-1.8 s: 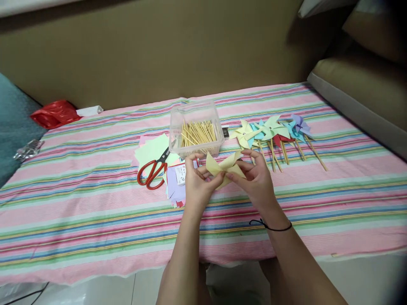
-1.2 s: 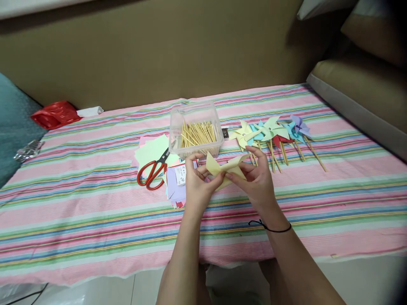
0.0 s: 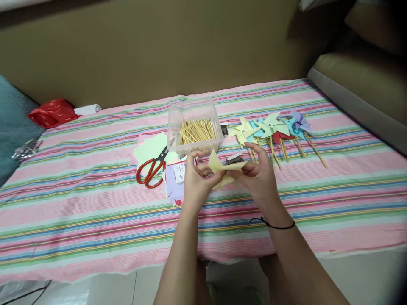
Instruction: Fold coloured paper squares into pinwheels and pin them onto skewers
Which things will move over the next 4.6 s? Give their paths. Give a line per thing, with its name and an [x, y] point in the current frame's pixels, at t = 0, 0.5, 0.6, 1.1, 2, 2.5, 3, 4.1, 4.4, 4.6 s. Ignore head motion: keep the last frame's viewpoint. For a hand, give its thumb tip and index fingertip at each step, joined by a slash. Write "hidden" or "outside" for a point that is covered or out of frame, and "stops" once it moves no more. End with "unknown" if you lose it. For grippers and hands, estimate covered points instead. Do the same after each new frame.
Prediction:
yellow paper pinwheel: [225, 169] [225, 168] [225, 167] [224, 168] [224, 191] [211, 201] [196, 193] [222, 183] [221, 187] [222, 187]
wooden skewer: hidden hidden hidden hidden hidden hidden [231, 98] [229, 168] [228, 183] [229, 183]
left hand: [227, 171]/[204, 157] [226, 171]/[206, 155] [226, 171]/[207, 155] [230, 172]/[206, 154] [218, 202]/[212, 164] [202, 214]/[204, 170] [188, 192]/[191, 164] [215, 173]/[207, 157] [211, 179]/[204, 157] [214, 177]/[204, 155]
right hand: [228, 172]/[245, 145] [228, 171]/[243, 146] [229, 171]/[243, 147] [229, 171]/[241, 150] [211, 139]/[211, 138] [185, 140]/[186, 135] [220, 105]/[219, 105] [231, 188]/[231, 186] stops

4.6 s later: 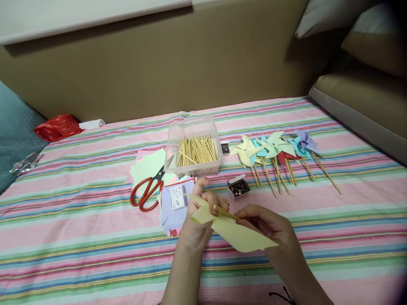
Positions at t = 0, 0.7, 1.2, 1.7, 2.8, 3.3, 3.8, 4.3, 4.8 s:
yellow paper pinwheel: [225, 225] [226, 226] [224, 226] [220, 228] [223, 182] [218, 180] [231, 169] [233, 168] [226, 172]
wooden skewer: [233, 217] [234, 216] [234, 217] [237, 218] [223, 210] [224, 208] [236, 199] [236, 200] [234, 202]
left hand: [215, 214]/[205, 181] [216, 210]/[207, 176] [213, 211]/[205, 176] [207, 203]/[206, 178] [225, 183]/[203, 172] [219, 181]/[198, 173] [218, 180]/[202, 172] [236, 191]/[214, 177] [205, 178]/[196, 175]
right hand: [236, 222]/[235, 222] [238, 220]/[237, 219] [238, 221]/[238, 220] [238, 221]/[239, 222] [225, 229]/[223, 229] [225, 228]/[226, 234] [233, 216]/[231, 216] [234, 215]/[231, 217] [236, 217]/[233, 219]

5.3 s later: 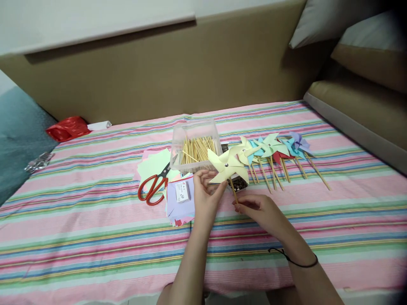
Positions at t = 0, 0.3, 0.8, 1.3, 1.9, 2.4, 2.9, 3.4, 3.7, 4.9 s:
yellow paper pinwheel: [227, 165] [220, 171] [221, 171] [222, 169] [226, 166] [226, 163] [230, 156] [276, 125] [316, 132] [290, 140]
wooden skewer: [233, 190] [229, 193] [231, 197] [231, 194] [233, 192] [232, 189] [231, 183] [272, 159] [309, 156] [300, 167]
left hand: [226, 181]/[209, 173] [227, 183]/[204, 168] [226, 183]/[204, 167] [226, 182]/[204, 167] [216, 177]/[203, 168] [218, 179]/[211, 172] [234, 184]/[232, 181] [227, 179]/[224, 174] [227, 182]/[222, 173] [222, 182]/[219, 175]
right hand: [234, 205]/[232, 208] [232, 209]/[229, 212] [233, 211]/[230, 214] [233, 209]/[230, 212] [234, 207]/[230, 207] [233, 204]/[230, 204] [230, 199]/[228, 203] [270, 172]/[267, 173] [304, 170]/[300, 171] [313, 176]/[314, 173]

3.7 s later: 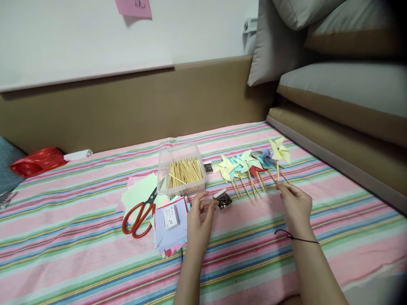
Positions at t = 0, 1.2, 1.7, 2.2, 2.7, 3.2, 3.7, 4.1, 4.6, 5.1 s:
yellow paper pinwheel: [279, 150] [262, 157] [264, 163] stops
wooden skewer: [278, 170] [274, 179] stops
small white labelled box: [170, 217] [170, 217] [170, 217] [170, 217] [172, 217] [171, 219] [169, 218] [159, 217] [153, 219] [167, 219]
purple slit paper square: [171, 226] [171, 226] [171, 226] [171, 226] [178, 227] [177, 230] [175, 231] [170, 232] [177, 230] [199, 234]
purple slit paper square: hidden hidden hidden hidden hidden hidden hidden hidden [172, 235] [207, 199]
left hand: [214, 202]/[209, 194] [209, 203]/[206, 196] [200, 201]/[197, 196] [153, 211]/[148, 210] [179, 221]/[171, 211] [178, 221]/[171, 212] [176, 220]/[170, 211] [166, 219]/[157, 207] [162, 220]/[150, 207] [173, 222]/[165, 205]
right hand: [277, 182]/[275, 183] [286, 187]/[286, 184] [278, 185]/[282, 179] [231, 202]/[227, 199] [191, 227]/[188, 221] [191, 228]/[189, 219] [188, 229]/[191, 214] [188, 227]/[190, 214] [205, 220]/[207, 207] [222, 211]/[222, 207]

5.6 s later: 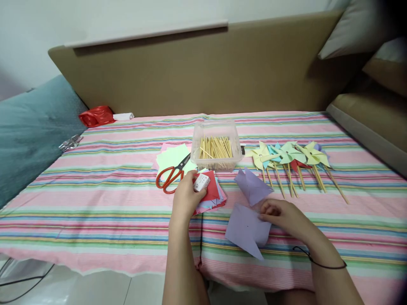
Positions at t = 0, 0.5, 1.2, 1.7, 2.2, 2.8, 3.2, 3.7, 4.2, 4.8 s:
small white labelled box: [202, 182] [199, 180] [186, 176] [172, 175] [186, 177] [197, 181] [201, 185] stops
purple slit paper square: [248, 229] [238, 231] [238, 231] [238, 231] [238, 231] [238, 231] [238, 231] [238, 231] [258, 213] [294, 194]
purple slit paper square: [252, 186] [252, 186] [215, 178] [197, 185] [197, 191] [198, 193] [202, 194] [208, 194] stops
left hand: [205, 188]/[199, 173] [204, 184]/[197, 172] [188, 176]/[185, 171] [173, 175]/[174, 171] [184, 177]/[184, 169] [201, 185]/[189, 174] [205, 192]/[198, 176] [201, 192]/[200, 178] [212, 172]/[206, 164] [236, 176]/[250, 187]
right hand: [257, 213]/[264, 214] [258, 188]/[276, 183] [227, 194]/[225, 193] [215, 200]/[205, 203] [217, 200]/[204, 200] [207, 203]/[204, 198] [213, 202]/[209, 204] [250, 203]/[247, 200] [261, 208]/[264, 211] [285, 200]/[284, 205]

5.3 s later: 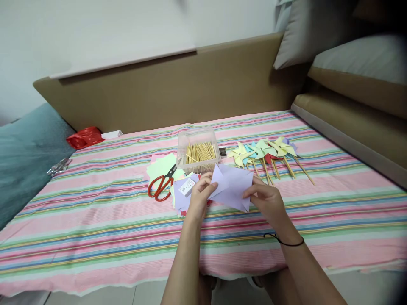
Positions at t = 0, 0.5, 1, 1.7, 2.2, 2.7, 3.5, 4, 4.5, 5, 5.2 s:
purple slit paper square: [231, 186] [224, 192] [225, 189] [226, 187] [226, 187] [226, 187] [227, 189] [216, 180] [216, 180] [221, 179] [223, 179]
left hand: [218, 182]/[212, 189] [226, 188]/[223, 185] [225, 184]/[224, 187] [227, 187]/[224, 187] [226, 187]/[221, 183] [227, 185]/[220, 180] [229, 189]/[210, 170] [216, 179]/[199, 172] [217, 179]/[204, 175] [226, 181]/[210, 174] [227, 181]/[211, 174]
right hand: [246, 194]/[242, 199] [237, 199]/[233, 201] [230, 192]/[233, 193] [229, 189]/[233, 190] [230, 187]/[235, 176] [231, 185]/[241, 170] [231, 188]/[238, 172] [250, 175]/[244, 166] [226, 191]/[224, 190] [228, 184]/[230, 186] [229, 182]/[231, 185]

